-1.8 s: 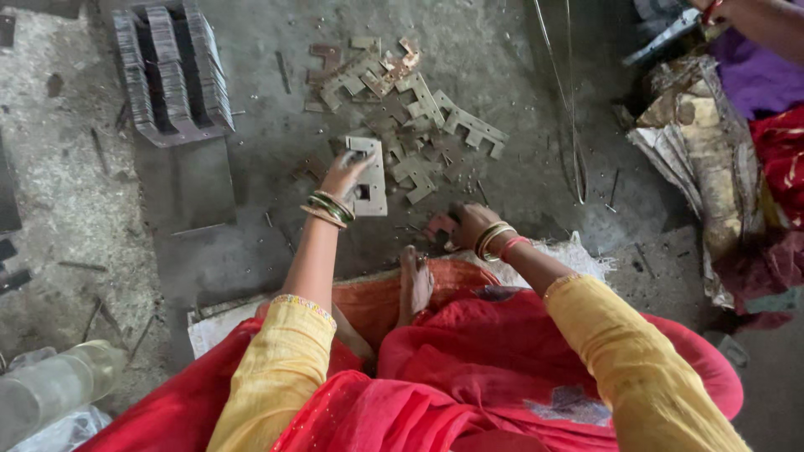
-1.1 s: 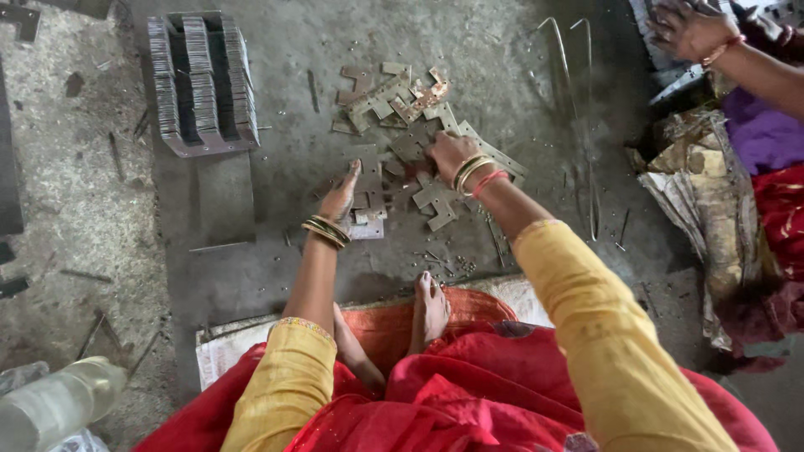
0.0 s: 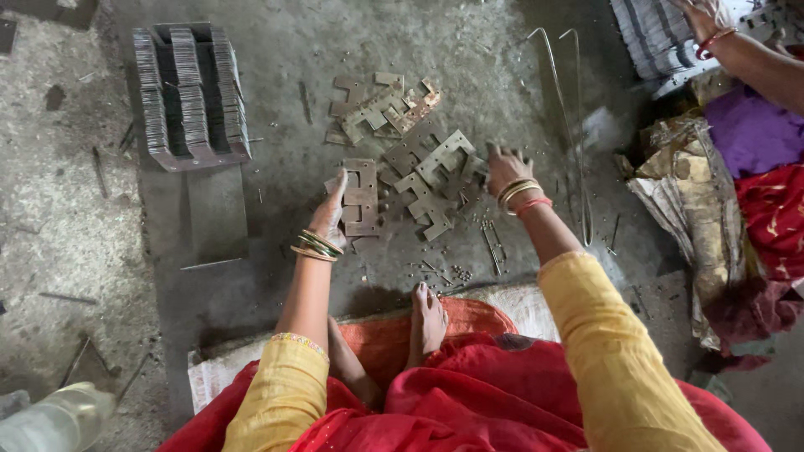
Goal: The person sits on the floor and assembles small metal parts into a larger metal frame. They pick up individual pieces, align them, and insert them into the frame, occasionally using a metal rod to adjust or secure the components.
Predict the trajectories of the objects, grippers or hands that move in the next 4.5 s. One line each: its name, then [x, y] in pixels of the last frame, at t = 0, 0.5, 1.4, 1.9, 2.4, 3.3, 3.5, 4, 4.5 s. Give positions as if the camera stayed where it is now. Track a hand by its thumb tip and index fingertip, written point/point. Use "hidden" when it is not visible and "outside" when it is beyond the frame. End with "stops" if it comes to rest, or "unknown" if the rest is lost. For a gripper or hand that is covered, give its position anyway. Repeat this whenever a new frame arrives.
bunch of E-shaped metal plates: [359, 197] [371, 203] [376, 208] [384, 204] [371, 201] [345, 204] [355, 212] [294, 236] [287, 221]
brown-grey E-shaped metal plate: [448, 157] [448, 157] [444, 66] [441, 53] stops
left hand: [341, 175]/[362, 181] [371, 187]/[377, 183] [342, 174]/[374, 185] [340, 179]/[381, 184] [335, 172]/[385, 179] [323, 172]/[338, 170] [325, 170]/[339, 157] [234, 207]/[292, 195] [223, 201]/[280, 184]
right hand: [487, 183]/[488, 141] [480, 187]/[484, 177] [446, 178]/[450, 155] [459, 171]/[465, 149] [511, 202]/[511, 180] [433, 188]/[433, 175] [430, 167]/[427, 153] [368, 166]/[380, 154] [306, 184]/[317, 134]

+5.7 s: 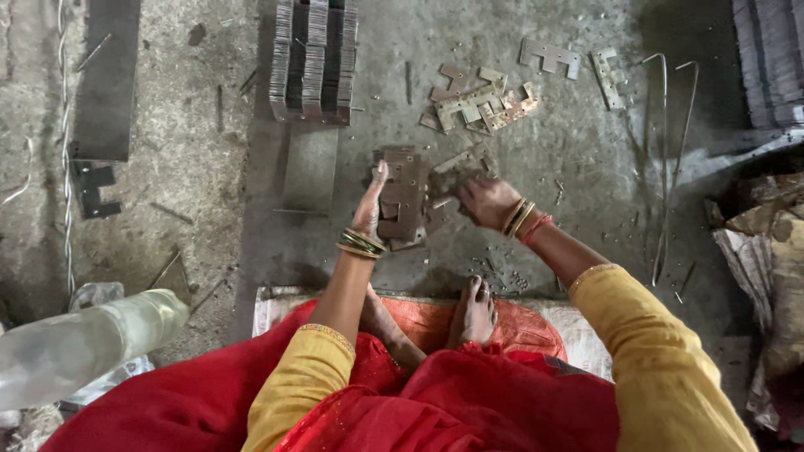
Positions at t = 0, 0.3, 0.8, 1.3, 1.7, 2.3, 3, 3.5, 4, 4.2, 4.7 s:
bunch of E-shaped metal plates: [402, 197] [402, 199] [390, 198] [400, 196] [391, 196] [389, 190] [391, 183] [387, 190] [394, 204] [399, 196] [401, 197]
rusty E-shaped metal plate: [510, 109] [510, 109] [510, 109] [510, 109] [510, 109] [510, 109] [510, 109] [467, 141] [425, 173] [408, 186] [411, 188]
left hand: [380, 168]/[407, 171] [367, 159]/[406, 156] [394, 184]/[405, 183] [369, 168]/[377, 160] [372, 178]/[385, 171] [360, 168]/[370, 164] [365, 170]/[390, 169] [367, 169]/[385, 169] [379, 177]/[385, 169] [378, 177]/[401, 174] [390, 187]/[404, 186]
right hand: [464, 206]/[460, 189] [471, 184]/[454, 153] [487, 175]/[475, 165] [508, 238]/[501, 203] [509, 235]/[504, 196] [432, 193]/[445, 163] [462, 138]/[464, 113] [505, 170]/[498, 141] [476, 188]/[472, 171] [467, 167]/[463, 132] [460, 175]/[461, 151]

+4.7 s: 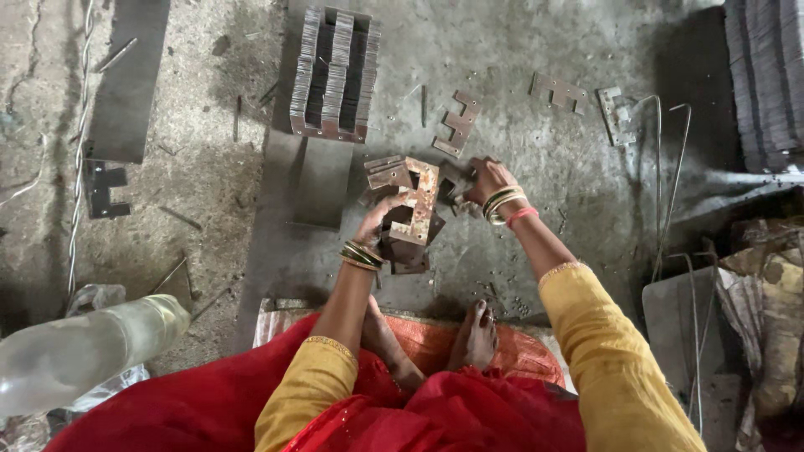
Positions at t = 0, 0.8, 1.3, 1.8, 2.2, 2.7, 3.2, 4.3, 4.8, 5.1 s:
bunch of E-shaped metal plates: [408, 211] [413, 215] [407, 214] [402, 212] [396, 205] [388, 206] [391, 211] [363, 174] [346, 152] [343, 165]
dark brown E-shaped metal plate: hidden hidden hidden hidden hidden hidden [461, 153] [559, 207] stops
rusty E-shaped metal plate: [417, 201] [432, 211] [412, 205] hidden hidden hidden hidden hidden hidden hidden
left hand: [398, 200]/[412, 200] [402, 190]/[412, 183] [391, 186]/[417, 193] [378, 185]/[401, 180] [370, 188]/[393, 184] [351, 183]/[389, 179] [362, 188]/[394, 188] [340, 194]/[343, 165] [335, 170]/[282, 89] [306, 125]/[282, 100]
right hand: [467, 192]/[470, 168] [465, 172]/[462, 163] [445, 164]/[445, 148] [485, 198]/[469, 179] [468, 171]/[464, 151] [453, 172]/[448, 152] [465, 141]/[489, 125] [358, 198]/[382, 145] [355, 170]/[406, 120] [343, 172]/[396, 120]

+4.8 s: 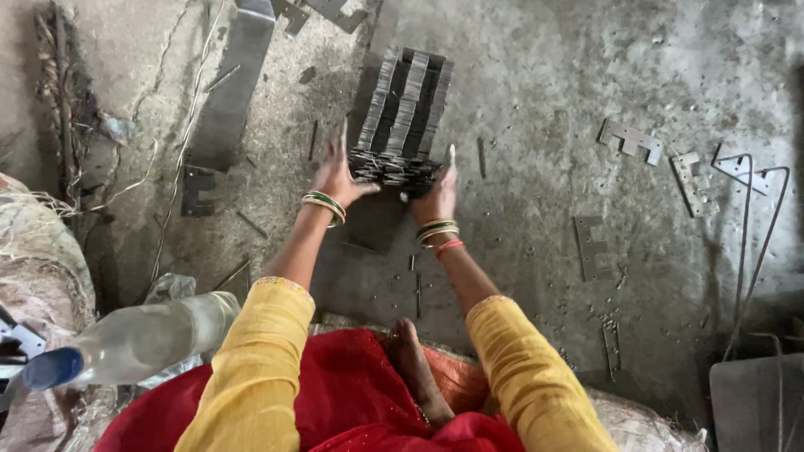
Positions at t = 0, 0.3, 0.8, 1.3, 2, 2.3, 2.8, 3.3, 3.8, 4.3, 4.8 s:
V-shaped hooked metal rod: [754, 254] [754, 254] [754, 254] [747, 249] [737, 241] [780, 227] [724, 281] outside outside outside [726, 198]
pale E-shaped metal plate: [692, 183] [692, 183] [692, 183] [692, 183] [692, 183] [692, 183] [686, 222] [667, 241] stops
shiny E-shaped metal plate: [742, 169] [742, 169] [742, 169] [742, 169] [742, 169] [742, 169] outside outside outside [741, 220] [675, 146]
left hand: [380, 186]/[343, 112] [360, 144]/[344, 123] [408, 257]/[393, 242] [409, 251]/[395, 237] [406, 249]/[386, 242] [404, 249]/[385, 241] [415, 241]/[396, 232] [412, 241]/[395, 232] [418, 239]/[398, 231] [425, 237]/[403, 236] [427, 245]/[406, 243]
right hand: [398, 188]/[450, 147] [388, 189]/[440, 146] [390, 188]/[400, 148] [397, 174]/[401, 136] [700, 314]/[717, 315] [737, 279]/[754, 273] [694, 323]/[716, 298] outside outside [735, 349]/[733, 338] [705, 234]/[709, 213]

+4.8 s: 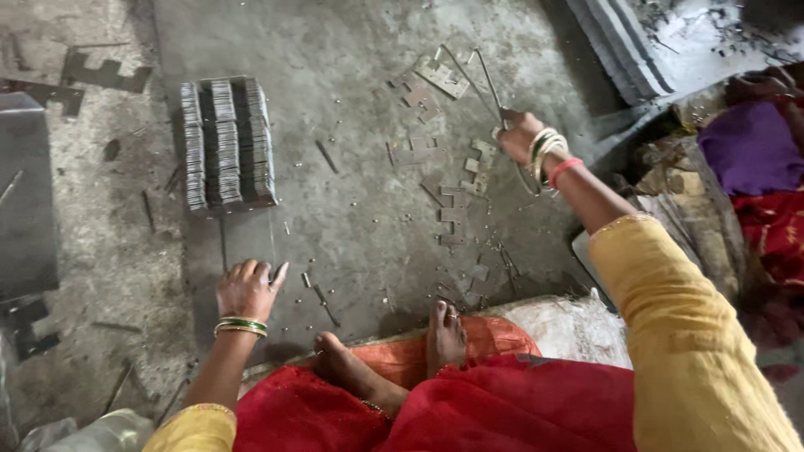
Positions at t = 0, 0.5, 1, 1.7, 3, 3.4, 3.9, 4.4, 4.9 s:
small bunch of E-shaped metal plates: hidden hidden hidden [311, 262] [330, 262] [352, 263] [358, 271] [359, 269] [346, 241]
V-shaped hooked metal rod: [484, 100] [524, 134] [557, 162] [546, 192] stops
shiny E-shaped metal plate: [442, 72] [409, 184] [409, 184] [409, 184] [409, 184] [409, 184] [409, 184] [395, 187] [332, 217]
left hand: [286, 265]/[264, 274] [289, 262]/[267, 268] [313, 258]/[318, 231] [311, 261]/[314, 242] [343, 269]/[341, 244] [327, 242]/[333, 240] [365, 253]/[361, 247] [367, 253]/[365, 248] [329, 223]/[338, 219]
right hand: [502, 134]/[498, 115] [571, 220]/[566, 186] [582, 234]/[586, 203] [498, 237]/[485, 221] [452, 255]/[432, 253] [401, 240]/[387, 209] [434, 249]/[427, 239] [413, 197]/[398, 171] [404, 187]/[398, 167]

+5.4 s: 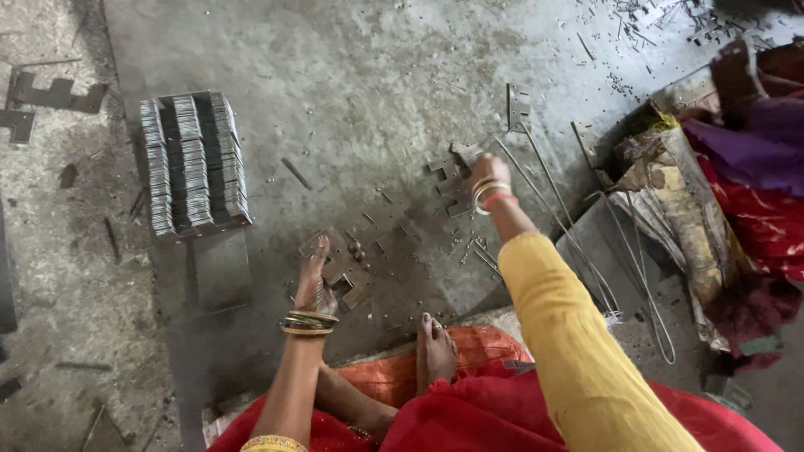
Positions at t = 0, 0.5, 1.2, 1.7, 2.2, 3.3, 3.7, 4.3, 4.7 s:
small bunch of E-shaped metal plates: [337, 266] [334, 270] [329, 265] [347, 267] [335, 263] [332, 259] [327, 255] [324, 267] [321, 265]
left hand: [322, 241]/[327, 238] [304, 235]/[336, 234] [313, 241]/[332, 240] [329, 251]/[346, 241] [304, 238]/[343, 233] [304, 237]/[320, 233] [299, 234]/[320, 225] [285, 240]/[323, 235] [277, 246]/[325, 243]
right hand: [470, 178]/[482, 171] [403, 225]/[382, 210] [438, 180]/[464, 163] [417, 168]/[412, 159] [362, 222]/[357, 208] [419, 253]/[450, 211] [435, 225]/[439, 217] [427, 238]/[438, 219] [366, 231]/[348, 207]

